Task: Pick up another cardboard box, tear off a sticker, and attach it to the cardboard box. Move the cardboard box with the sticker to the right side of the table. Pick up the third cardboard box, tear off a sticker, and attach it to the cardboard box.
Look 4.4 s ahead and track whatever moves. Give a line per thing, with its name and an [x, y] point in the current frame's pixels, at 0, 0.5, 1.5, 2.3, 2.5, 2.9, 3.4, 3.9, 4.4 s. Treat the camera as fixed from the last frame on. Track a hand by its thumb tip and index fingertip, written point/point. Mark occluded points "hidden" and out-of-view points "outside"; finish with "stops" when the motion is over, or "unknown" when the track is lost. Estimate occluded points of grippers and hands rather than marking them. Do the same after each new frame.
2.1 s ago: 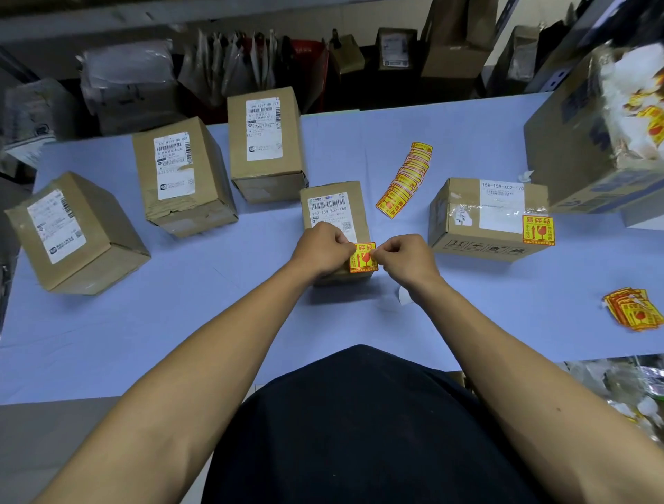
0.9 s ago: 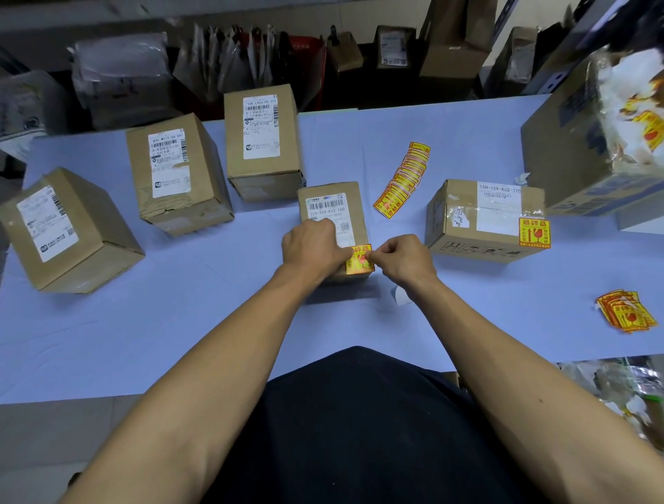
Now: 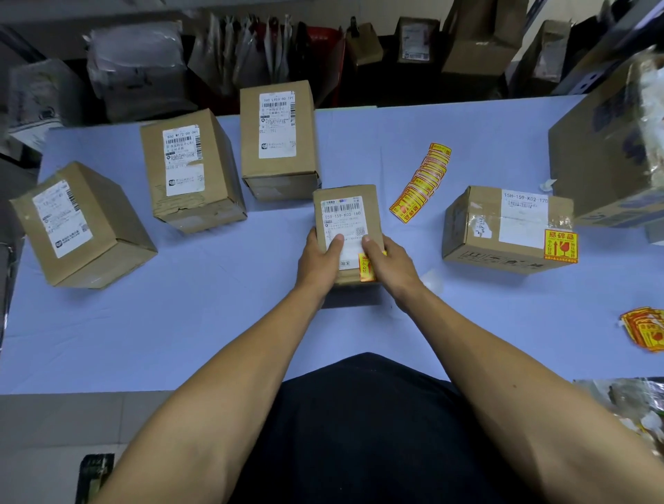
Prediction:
small cardboard box with white label: [349, 233] [362, 199] [366, 135] stops
tall cardboard box with white label: [279, 138] [279, 138] [279, 138] [281, 139] [282, 157] [284, 162] [301, 217] [330, 268] [334, 272]
yellow and red fragile sticker: [369, 267] [382, 231] [381, 160] stops
left hand: [338, 236]/[329, 226] [350, 199]/[343, 191] [353, 131]/[350, 130] [270, 143]/[238, 119] [274, 166]/[240, 140] [270, 142]/[264, 150] [288, 204]/[281, 205] [319, 258]/[309, 258] [349, 264]/[342, 225]
right hand: [365, 236]/[363, 234] [383, 199]/[376, 203] [379, 133]/[382, 139] [288, 135]/[308, 119] [290, 157]/[307, 139] [286, 150]/[314, 140] [308, 212]/[319, 189] [340, 266]/[358, 245] [398, 240]/[407, 226]

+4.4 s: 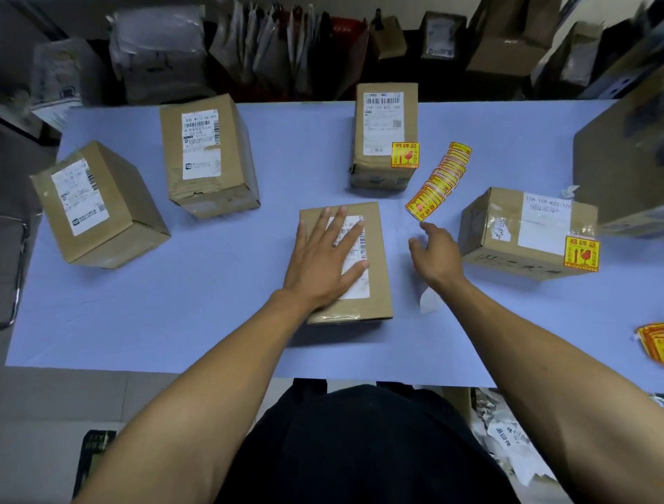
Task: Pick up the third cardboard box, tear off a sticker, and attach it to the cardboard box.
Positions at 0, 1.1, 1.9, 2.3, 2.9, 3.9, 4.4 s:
yellow and red fragile sticker: [421, 207] [421, 214] [369, 226] [358, 233] [362, 240] [371, 246] [367, 245]
white sticker backing paper: hidden hidden hidden hidden hidden [405, 254] [415, 289]
left hand: [363, 260]/[358, 220] [363, 258]/[356, 219] [367, 222]/[370, 219] [360, 225]/[362, 223] [367, 234]/[365, 225] [349, 244]/[355, 248] [344, 247]/[347, 249]
right hand: [413, 238]/[423, 225] [423, 214]/[431, 213] [396, 227]/[390, 233] [387, 241]/[381, 248] [388, 248]/[380, 256] [428, 260]/[421, 273] [431, 281]/[432, 268]

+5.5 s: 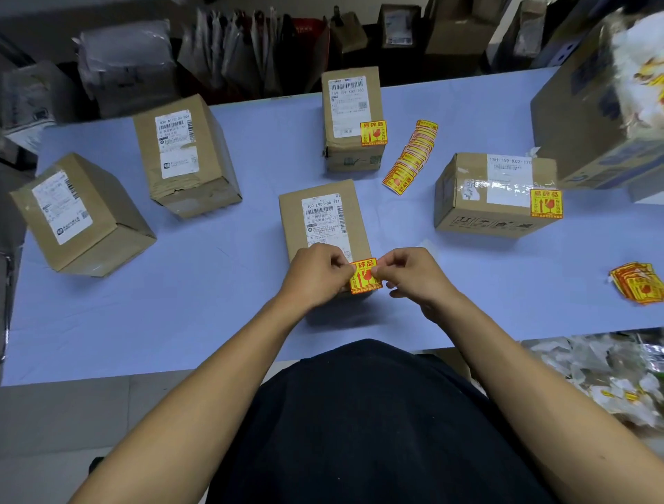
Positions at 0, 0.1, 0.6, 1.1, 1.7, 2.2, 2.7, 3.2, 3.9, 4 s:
tall cardboard box with white label: [326, 237] [326, 237] [326, 237] [326, 237] [326, 237] [321, 233] [321, 233] [290, 199] [264, 120] [265, 117]
yellow and red fragile sticker: [364, 275] [366, 277] [361, 273] [362, 274] [362, 274] [362, 273] [363, 276] [333, 242] [299, 156] [299, 153]
left hand: [349, 267]/[349, 275] [349, 266]/[350, 275] [343, 259]/[337, 269] [344, 261]/[336, 268] [336, 260]/[319, 244] [330, 259]/[317, 230] [310, 224]/[292, 222] [277, 188]/[269, 188] [251, 103]/[250, 111] [251, 98]/[249, 108]
right hand: [372, 269]/[374, 273] [372, 269]/[376, 273] [363, 265]/[381, 259] [368, 269]/[386, 267] [366, 261]/[387, 269] [349, 273]/[362, 239] [338, 219]/[355, 211] [308, 183]/[320, 179] [275, 97]/[292, 112] [274, 92]/[295, 108]

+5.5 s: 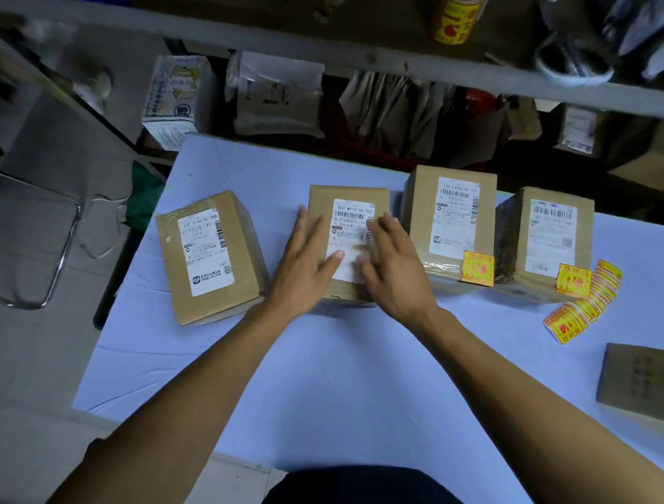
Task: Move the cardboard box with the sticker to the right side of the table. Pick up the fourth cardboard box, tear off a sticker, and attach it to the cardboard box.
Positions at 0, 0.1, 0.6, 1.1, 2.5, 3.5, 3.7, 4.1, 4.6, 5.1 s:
cardboard box with crumpled edge: [349, 244] [346, 244] [347, 248] [386, 361] [507, 391] stops
yellow and red fragile sticker: hidden hidden hidden [564, 326] [564, 326] [563, 327] [588, 337] [617, 410] [624, 444] [620, 472]
left hand: [337, 252]/[320, 214] [326, 230]/[300, 206] [320, 221]/[325, 221] [359, 341]/[363, 323] [544, 390]/[550, 344] [547, 388]/[547, 341] [548, 385]/[549, 341] [627, 411]/[621, 400] [620, 435]/[618, 419] [645, 480]/[641, 457]
right hand: [362, 256]/[373, 224] [365, 234]/[382, 208] [357, 227]/[374, 220] [411, 347]/[422, 315] [582, 354]/[582, 336] [579, 329]/[576, 328] [601, 341]/[602, 344] [649, 412]/[642, 411] outside outside

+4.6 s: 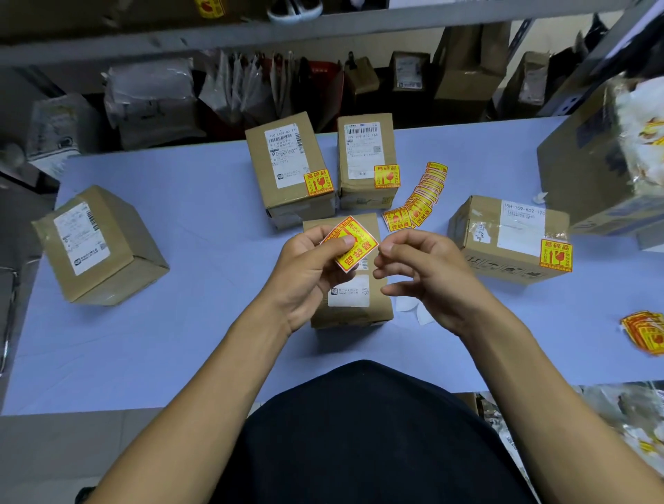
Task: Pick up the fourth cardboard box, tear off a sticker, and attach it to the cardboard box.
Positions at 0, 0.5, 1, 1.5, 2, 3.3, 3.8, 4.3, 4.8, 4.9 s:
yellow and red fragile sticker: [351, 243] [337, 256] [339, 259] [341, 259] [341, 255] [369, 263] [383, 269] [355, 278] [353, 281] [353, 285]
white sticker backing paper: hidden hidden hidden hidden hidden hidden [393, 263] [432, 299] hidden hidden
left hand: [351, 240]/[356, 233] [357, 257]/[353, 244] [362, 266]/[362, 246] [362, 267]/[362, 248] [361, 268]/[357, 249] [369, 258]/[364, 249] [372, 277]/[378, 282] [334, 282]/[340, 285] [337, 289]/[342, 292] [340, 291]/[343, 295]
right hand: [378, 243]/[377, 250] [363, 258]/[361, 265] [368, 264]/[362, 273] [371, 266]/[364, 275] [368, 266]/[364, 275] [375, 258]/[373, 269] [388, 277]/[386, 287] [428, 311]/[424, 323] [384, 298]/[377, 277] [382, 295]/[376, 287]

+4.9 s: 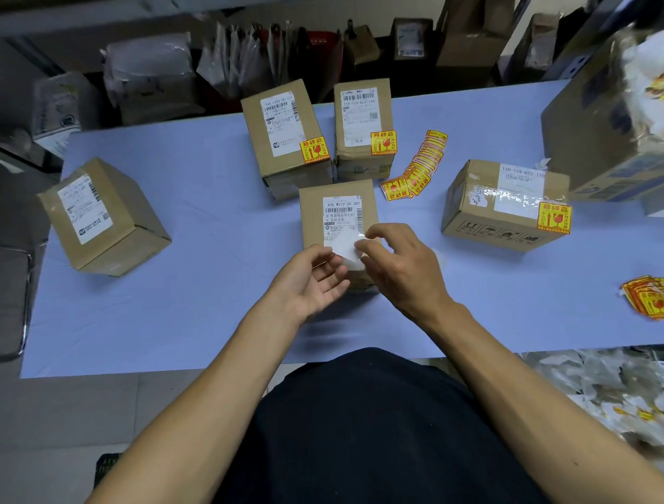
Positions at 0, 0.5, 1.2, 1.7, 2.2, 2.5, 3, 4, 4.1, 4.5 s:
cardboard box with crumpled edge: [341, 236] [341, 236] [341, 236] [341, 236] [341, 236] [341, 236] [340, 236] [334, 247] [319, 257] [230, 238]
yellow and red fragile sticker: [347, 245] [361, 267] [375, 269] [373, 268] [374, 268] [374, 268] [369, 269] [362, 284] [348, 294] [269, 270]
left hand: [334, 252]/[336, 255] [348, 257]/[349, 254] [361, 255]/[362, 262] [352, 259]/[357, 266] [354, 259]/[356, 266] [355, 258]/[356, 265] [347, 254]/[325, 224] [320, 242]/[318, 241] [306, 251]/[305, 250] [214, 238]/[218, 233]
right hand: [375, 255]/[368, 246] [368, 268]/[371, 269] [384, 259]/[386, 266] [381, 259]/[385, 267] [385, 259]/[389, 267] [382, 261]/[390, 270] [366, 244]/[373, 248] [351, 237]/[353, 239] [338, 247]/[338, 248] [245, 225]/[252, 227]

